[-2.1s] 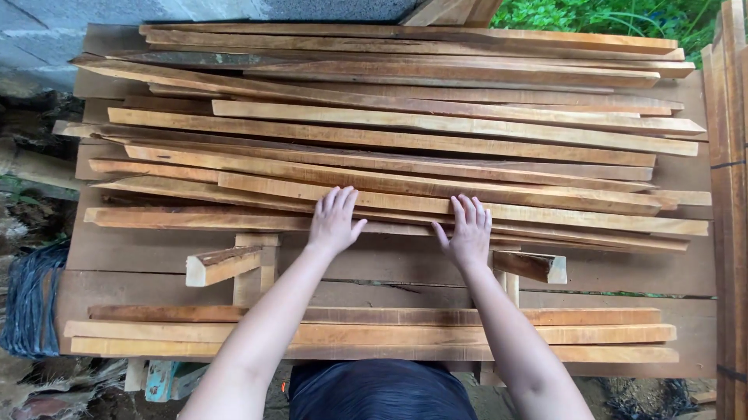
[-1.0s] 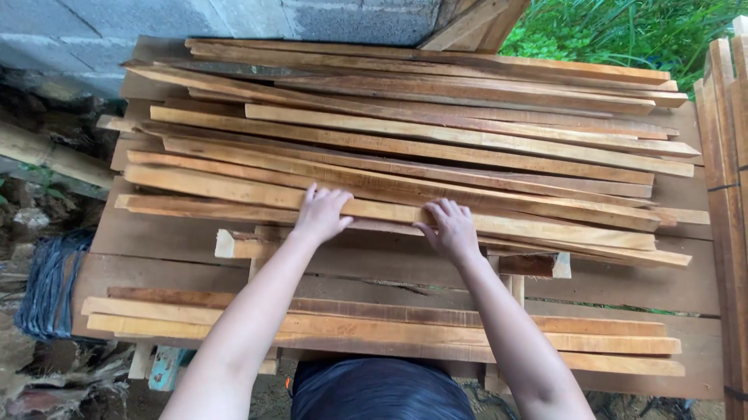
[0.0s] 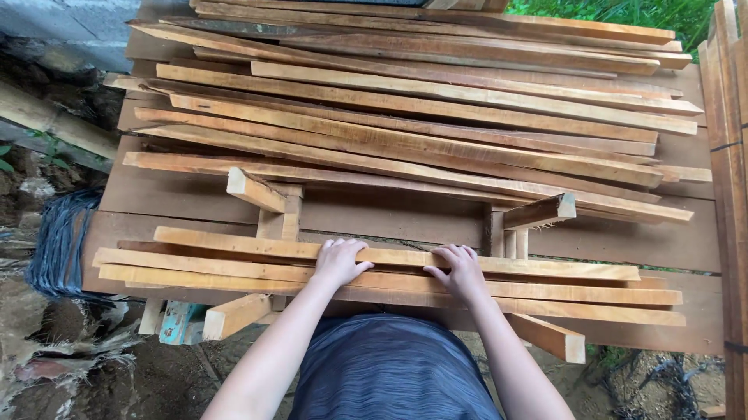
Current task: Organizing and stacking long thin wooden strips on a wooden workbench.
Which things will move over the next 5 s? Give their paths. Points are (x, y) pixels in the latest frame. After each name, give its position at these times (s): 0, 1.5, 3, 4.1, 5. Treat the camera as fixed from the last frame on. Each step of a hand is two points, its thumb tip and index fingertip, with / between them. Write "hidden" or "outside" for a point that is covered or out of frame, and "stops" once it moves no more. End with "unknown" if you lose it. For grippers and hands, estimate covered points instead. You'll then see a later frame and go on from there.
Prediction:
left hand: (369, 264)/(367, 250) (374, 285)/(366, 256) (375, 285)/(363, 250) (376, 278)/(373, 251) (383, 288)/(377, 251)
right hand: (430, 269)/(432, 251) (421, 276)/(429, 263) (412, 262)/(416, 250) (417, 268)/(420, 255) (409, 269)/(410, 258)

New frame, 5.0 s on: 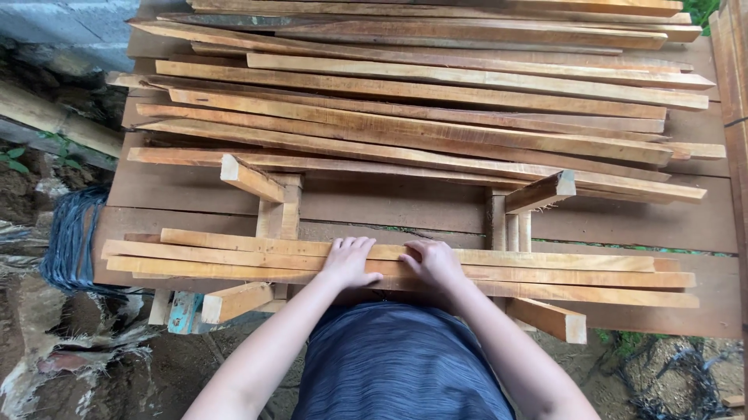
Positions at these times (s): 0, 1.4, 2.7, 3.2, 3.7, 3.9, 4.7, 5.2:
long tapered wooden strip with reddish middle: (418, 62) (418, 62) (418, 62) (418, 62) (403, 69) (400, 73) (403, 63) (410, 107)
pale cream wooden strip: (477, 77) (477, 77) (477, 77) (477, 77) (460, 92) (457, 95) (464, 84) (476, 131)
golden orange wooden strip: (410, 90) (410, 90) (410, 90) (410, 90) (394, 105) (392, 108) (396, 107) (397, 158)
left hand: (380, 277)/(373, 241) (384, 295)/(384, 242) (389, 297)/(377, 238) (396, 146)/(395, 143) (373, 121)/(366, 72) (365, 119)/(367, 72) (363, 115)/(367, 66) (361, 165)/(364, 113)
right hand: (405, 257)/(407, 246) (386, 256)/(414, 258) (377, 249)/(409, 249) (445, 112)/(448, 112) (460, 123)/(464, 71) (461, 123)/(461, 74) (467, 115)/(461, 65) (478, 167)/(469, 111)

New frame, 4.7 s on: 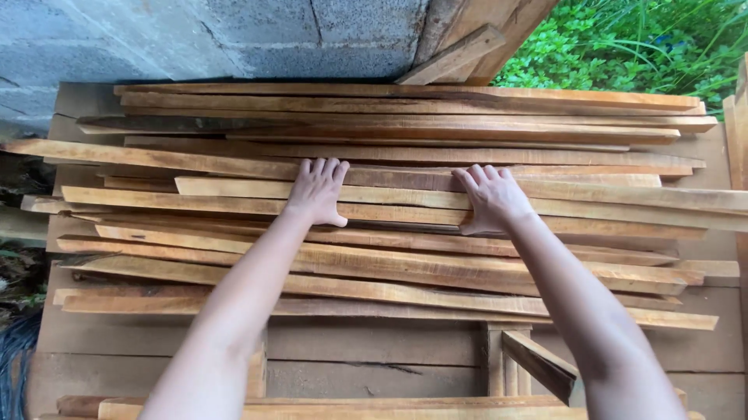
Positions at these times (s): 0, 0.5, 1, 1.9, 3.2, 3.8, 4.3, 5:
long tapered wooden strip with reddish middle: (388, 178) (397, 267) (398, 257) (404, 198) stops
pale cream wooden strip: (463, 201) (481, 294) (483, 304) stops
golden orange wooden strip: (381, 213) (383, 294) (383, 303) (375, 296) outside outside outside outside
left hand: (341, 224)/(344, 165) (338, 312)/(341, 241) (338, 261)/(338, 238) (342, 302)/(345, 278) outside/(341, 418) outside/(342, 415) outside/(341, 417) outside/(373, 419)
right hand: (466, 229)/(459, 168) (483, 322)/(471, 247) (471, 266)/(474, 245) (443, 316)/(449, 300) outside outside outside (374, 410)/(399, 385)

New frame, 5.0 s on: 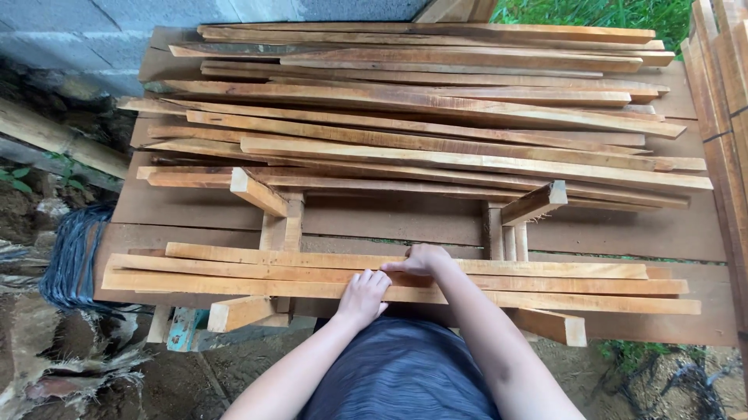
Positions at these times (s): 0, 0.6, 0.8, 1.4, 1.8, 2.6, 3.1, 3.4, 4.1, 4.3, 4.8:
pale cream wooden strip: (476, 161) (476, 161) (476, 161) (440, 158) (393, 163) (387, 254) (378, 273) (380, 280) (385, 279) (382, 278) (391, 270)
left hand: (383, 306)/(385, 287) (397, 293)/(383, 287) (394, 259)/(391, 259) (403, 186)/(399, 162) (370, 184)/(368, 169) (343, 277)/(341, 252) (354, 282)/(349, 264) (357, 290)/(351, 267) (367, 297)/(361, 268) (365, 296)/(359, 270) (373, 294)/(366, 258)
right hand: (387, 269)/(408, 267) (388, 253)/(402, 260) (428, 207)/(437, 196) (432, 183)/(440, 167) (458, 196)/(466, 173) (459, 273)/(459, 246) (449, 282)/(453, 272) (443, 287)/(451, 274) (417, 292)/(428, 271) stops

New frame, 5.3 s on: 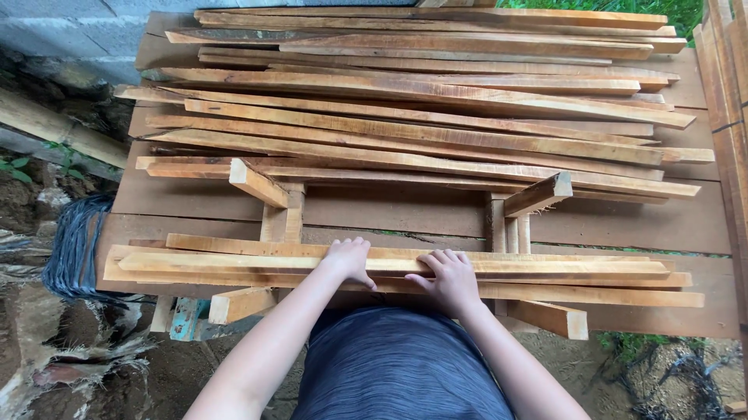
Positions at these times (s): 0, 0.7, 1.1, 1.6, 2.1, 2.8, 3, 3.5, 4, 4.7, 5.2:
pale cream wooden strip: (393, 266) (391, 268) (396, 270) (392, 268) (388, 267) (385, 230) (388, 227) (394, 228) stops
long tan wooden strip with pointed ends: (417, 161) (417, 161) (417, 161) (417, 161) (417, 161) (417, 161) (417, 161) (409, 165) (417, 166) (378, 241) (384, 266)
left hand: (374, 291)/(365, 252) (373, 295)/(365, 251) (374, 296)/(366, 253) (370, 295)/(363, 249) (372, 293)/(363, 251) (367, 242)/(368, 226) (365, 240)/(367, 225) (383, 182)/(378, 163) (371, 180)/(371, 161) (356, 257)/(353, 229) (357, 275)/(349, 257)
right hand: (409, 276)/(419, 259) (404, 277)/(410, 260) (410, 280)/(415, 262) (384, 279)/(386, 260) (384, 278)/(387, 260) (385, 240)/(388, 223) (385, 237)/(387, 222) (435, 186)/(446, 163) (437, 183)/(442, 162) (431, 255)/(436, 232) (416, 277)/(423, 260)

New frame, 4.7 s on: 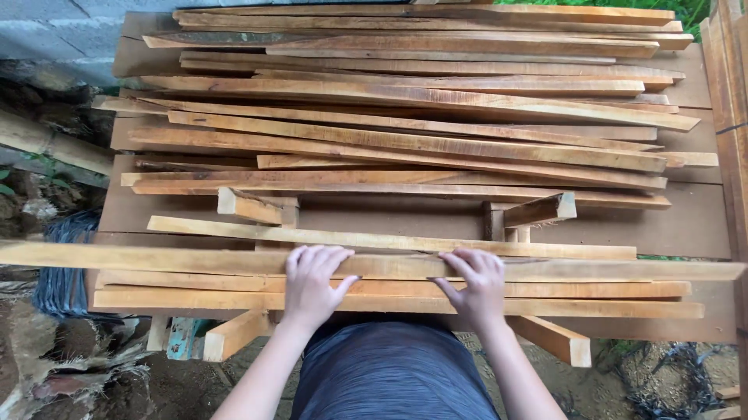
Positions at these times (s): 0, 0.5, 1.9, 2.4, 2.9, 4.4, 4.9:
golden orange wooden strip: (399, 304) (399, 304) (399, 304) (399, 304) (410, 307) (379, 243) (411, 245)
long tan wooden strip with pointed ends: (380, 266) (385, 284) (410, 282) (406, 280) (401, 285) stops
left hand: (357, 279)/(354, 252) (358, 292)/(350, 273) (388, 311)/(374, 261) (384, 311)/(372, 260) (376, 316)/(378, 265) (377, 255)/(377, 237) (374, 295)/(373, 274)
right hand: (434, 277)/(439, 254) (418, 293)/(425, 276) (414, 295)/(421, 278) (404, 294)/(407, 276) (406, 308)/(414, 281) (434, 259)/(430, 236) (425, 262)/(429, 242)

